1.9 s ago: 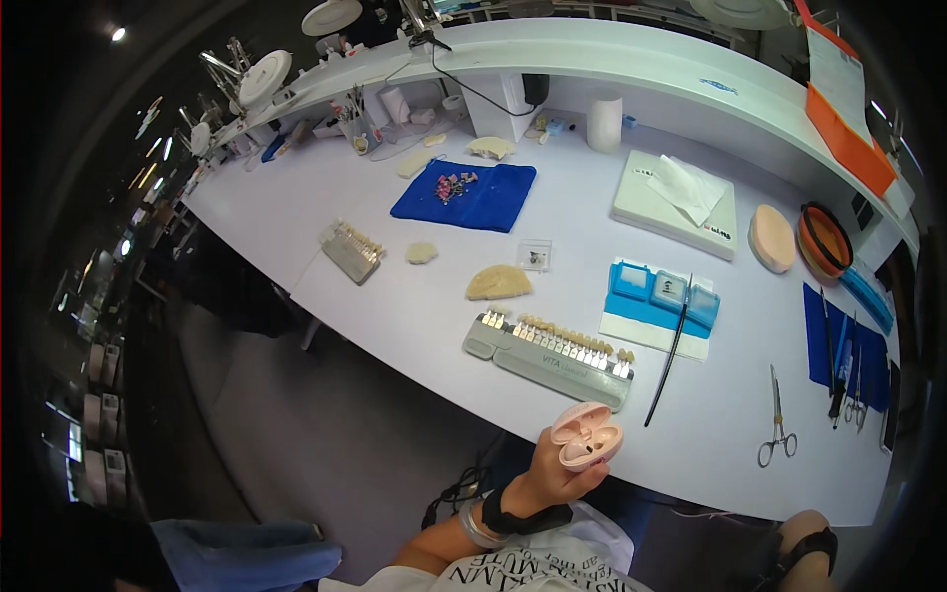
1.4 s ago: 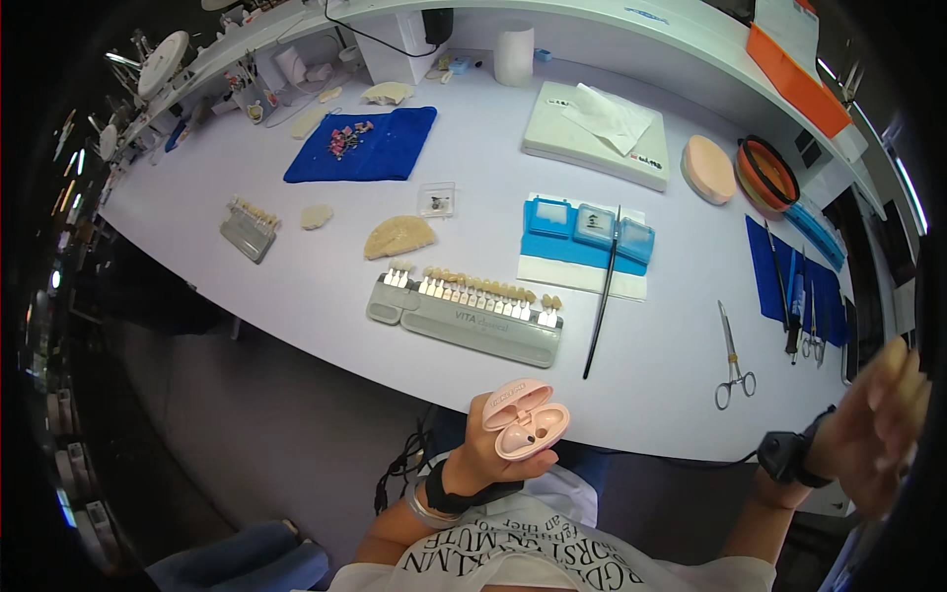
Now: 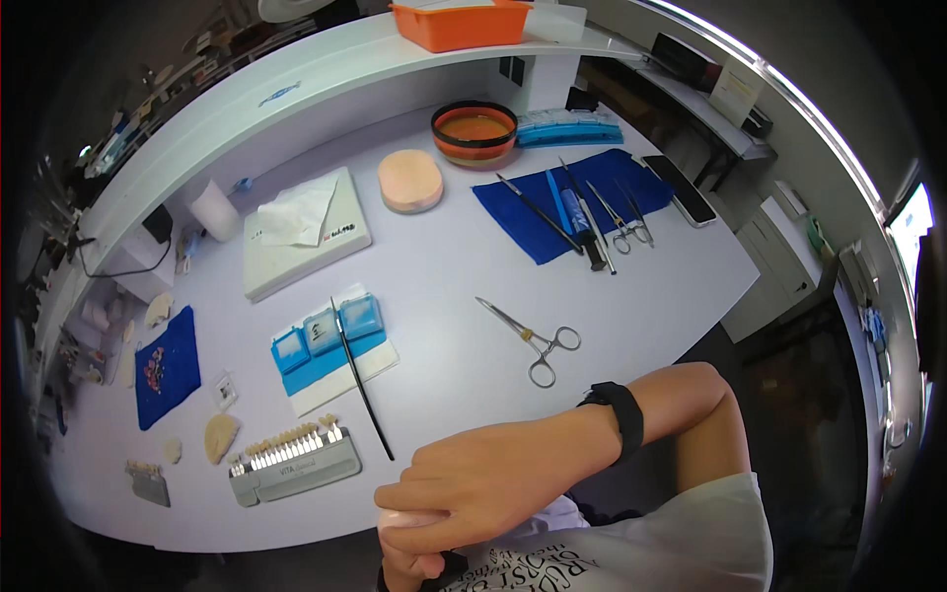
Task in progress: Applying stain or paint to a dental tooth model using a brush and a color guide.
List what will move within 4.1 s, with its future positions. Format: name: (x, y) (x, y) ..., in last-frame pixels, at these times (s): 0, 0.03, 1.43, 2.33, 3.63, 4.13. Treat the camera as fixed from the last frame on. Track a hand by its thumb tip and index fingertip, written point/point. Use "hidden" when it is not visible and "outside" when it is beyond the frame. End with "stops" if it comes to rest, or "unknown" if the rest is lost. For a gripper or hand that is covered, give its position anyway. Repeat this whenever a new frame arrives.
pink earbud case: (410, 519) (422, 507) (636, 143) stops
small clear square lid with black marking: (223, 391) (223, 391) (223, 391) (223, 391) (213, 388) (285, 359)
left hand: (452, 564)/(464, 515) (455, 567)/(475, 518) (451, 539)/(514, 526) (377, 497)/(397, 512) (195, 381)/(215, 376) (250, 310)/(294, 317)
right hand: (456, 532)/(412, 520) (467, 520)/(425, 506) (499, 564)/(469, 548) (439, 291)/(431, 279) outside (301, 384)/(278, 359)

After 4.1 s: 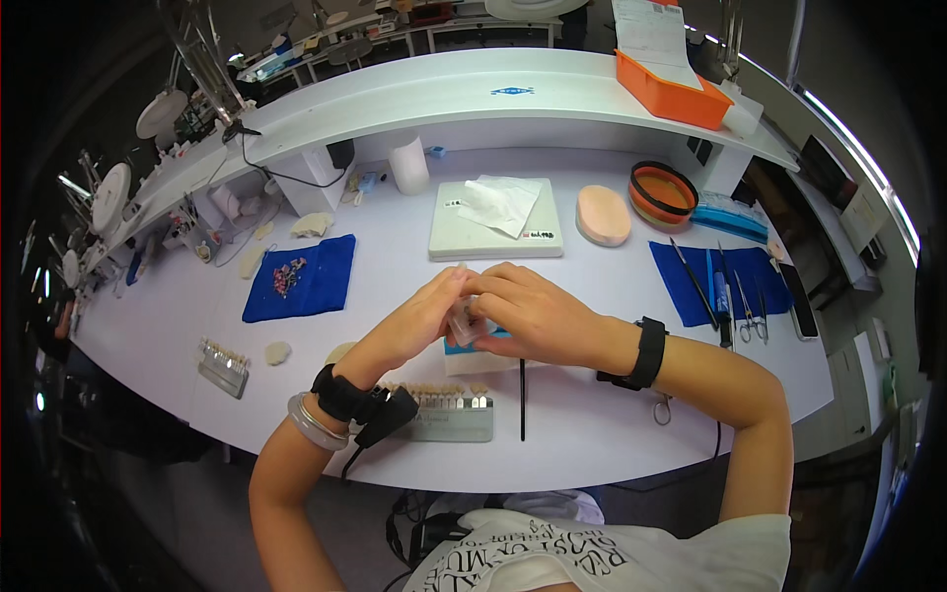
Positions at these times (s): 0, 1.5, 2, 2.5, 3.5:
orange plastic tray with upright clipboard: (672, 92) (655, 88) (660, 82) (680, 103) (786, 414)
white printed paper form: (653, 38) (646, 41) (654, 33) (663, 45) (811, 340)
left hand: (458, 268)/(487, 289) outside unknown
right hand: (478, 347)/(475, 319) (664, 117)/(665, 81) (677, 109)/(691, 73) (679, 125)/(693, 99) (761, 436)/(792, 422)

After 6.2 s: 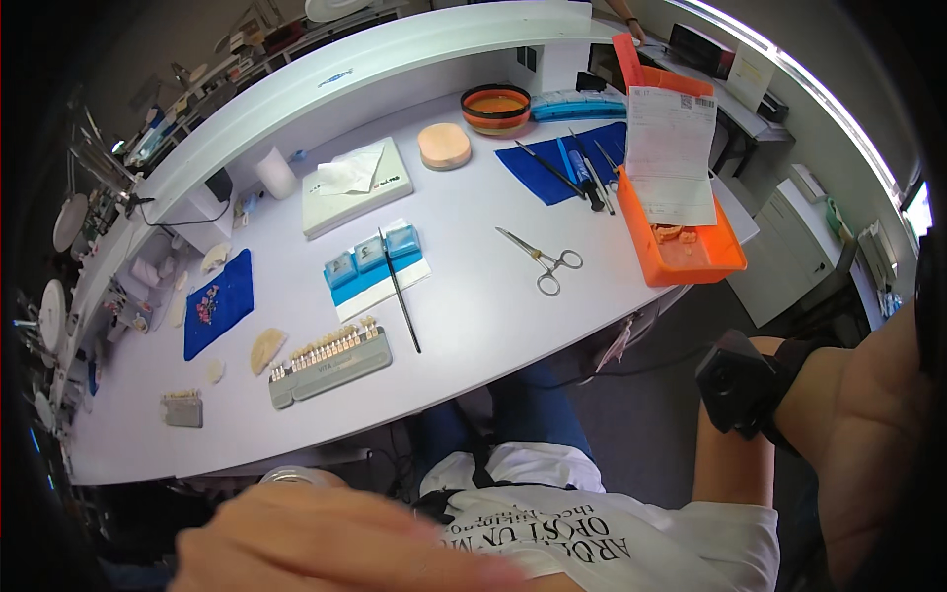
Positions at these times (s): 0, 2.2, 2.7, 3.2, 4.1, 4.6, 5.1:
small light blue stamp with white loop: (250, 203) (250, 203) (250, 203) (250, 203) (686, 280) (664, 171) (662, 177)
left hand: outside outside (183, 241)/(187, 235) (250, 219)/(247, 219) (701, 366)/(718, 348) (681, 95)/(664, 78) (677, 99)/(654, 85)

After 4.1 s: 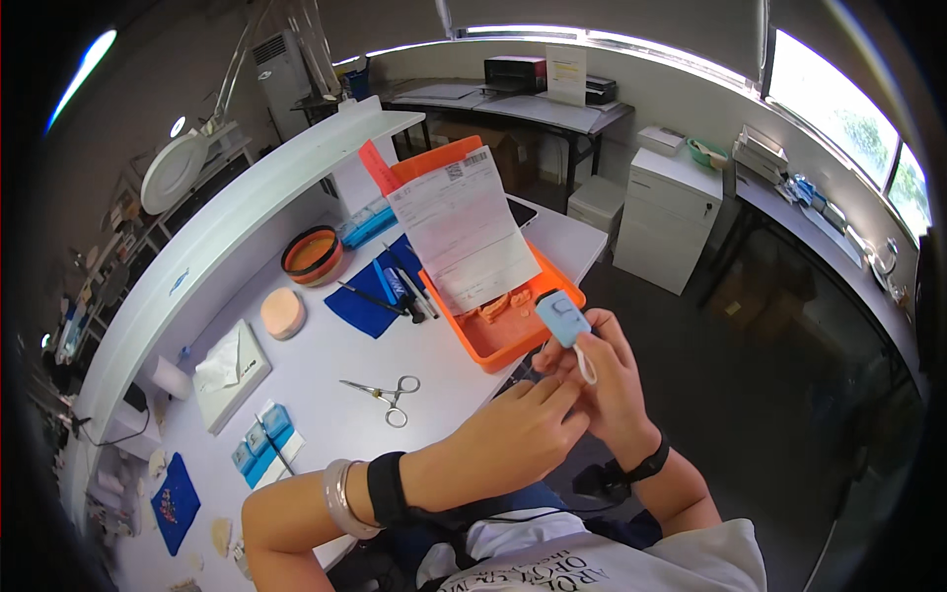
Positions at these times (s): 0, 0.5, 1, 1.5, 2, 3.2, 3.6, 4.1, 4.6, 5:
white printed paper form: (463, 229) (463, 229) (463, 229) (463, 229) (463, 229) (457, 220) (420, 221) (423, 230) (423, 234) (425, 238)
small light blue stamp with white loop: (562, 318) (505, 221) (506, 225) (486, 214) (488, 205) (562, 223) (439, 253) (450, 224) (456, 195) (459, 195)
left hand: (557, 437)/(567, 413) (458, 159)/(437, 151) (456, 166)/(431, 164) (442, 156)/(417, 169) (440, 155)/(417, 167) (478, 254)/(468, 255) (373, 230)/(363, 237) (414, 191)/(401, 187) stops
right hand: (578, 334)/(575, 320) (524, 221)/(532, 211) (514, 214)/(519, 211) (502, 208)/(496, 202) (499, 196)/(491, 194) (568, 221)/(556, 218) (462, 241)/(444, 217) (457, 226)/(443, 206) (445, 200)/(446, 183) (447, 202)/(450, 185)

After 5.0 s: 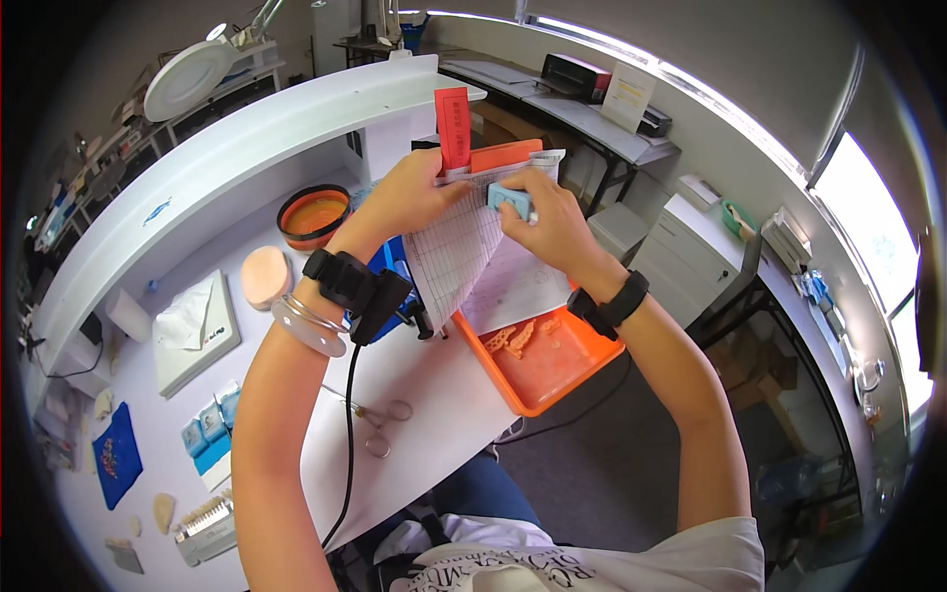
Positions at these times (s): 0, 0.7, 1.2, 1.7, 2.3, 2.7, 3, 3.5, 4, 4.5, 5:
orange plastic tray with upright clipboard: (537, 346) (537, 346) (537, 346) (533, 341) (531, 290) (379, 67) (344, 99) (338, 93) stops
white printed paper form: (460, 244) (459, 243) (518, 244) (517, 244) (512, 162) outside (324, 47) (313, 51) stops
small light blue stamp with white loop: (509, 201) (499, 218) (597, 266) (593, 277) (587, 291) (584, 301) stops
small ivory tooth crown: hidden hidden hidden hidden hidden hidden hidden hidden (293, 566) (260, 572) hidden
left hand: (469, 187)/(457, 174) (470, 185)/(452, 172) (509, 192)/(445, 123) (540, 402)/(528, 385) (519, 358)/(494, 357) (370, 103)/(347, 99) (335, 120)/(321, 105) (217, 336)/(202, 284) (310, 579)/(279, 549) (270, 578)/(254, 561) (286, 579)/(273, 562)
right hand: (504, 213)/(512, 194) (492, 224)/(498, 204) (603, 267)/(603, 265) (575, 327)/(577, 320) (679, 300)/(678, 293) (605, 343)/(600, 335) (515, 378)/(510, 372) (508, 360)/(506, 354) (304, 570)/(292, 538) (274, 510)/(241, 484) (239, 430)/(224, 410)

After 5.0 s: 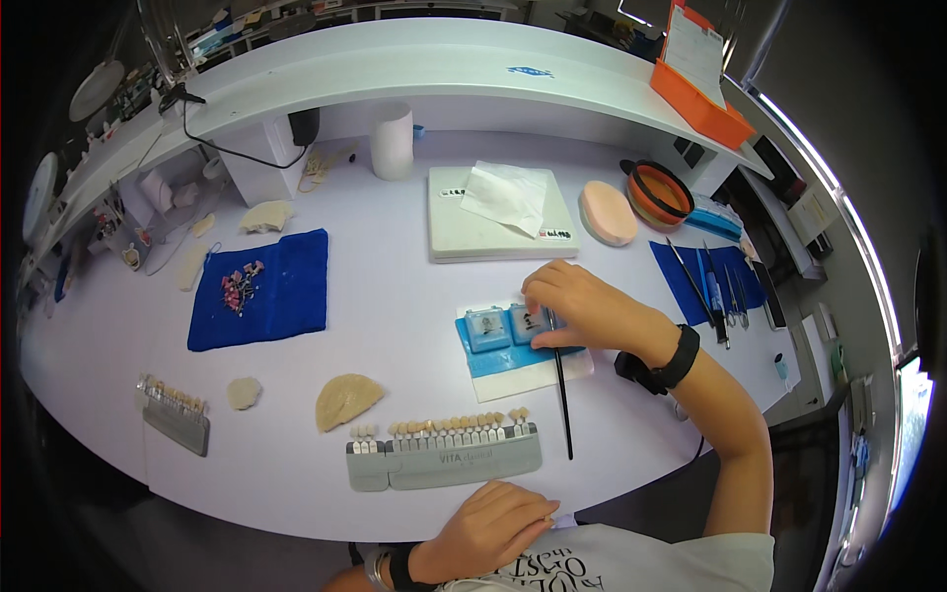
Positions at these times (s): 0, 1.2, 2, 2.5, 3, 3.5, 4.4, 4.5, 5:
small clear square lid with black marking: (487, 327) (487, 327) (487, 327) (487, 327) (487, 327) (490, 315) (475, 287) stops
small clear square lid with black marking: (528, 320) (532, 314) (532, 310) (525, 276) (533, 313) stops
white stain palette lid: (502, 213) (502, 213) (502, 213) (502, 213) (502, 213) (502, 213) (502, 213) (502, 215) (501, 174)
white tissue: (505, 197) (505, 197) (505, 197) (505, 197) (505, 197) (505, 197) (505, 197) (489, 189) (486, 140)
left hand: (545, 525)/(549, 504) (500, 400)/(496, 384) (495, 400)/(503, 366) (493, 401)/(500, 372) (496, 401)/(504, 365) (499, 401)/(503, 370) (500, 405)/(503, 381) (500, 404)/(502, 383) (502, 405)/(499, 389)
right hand: (539, 343)/(538, 315) (537, 338)/(538, 315) (539, 319)/(536, 304) (528, 267)/(528, 264) (539, 323)/(544, 313) (497, 331)/(500, 311) (520, 219)/(528, 202) (504, 209)/(508, 184) (499, 159)/(491, 146)

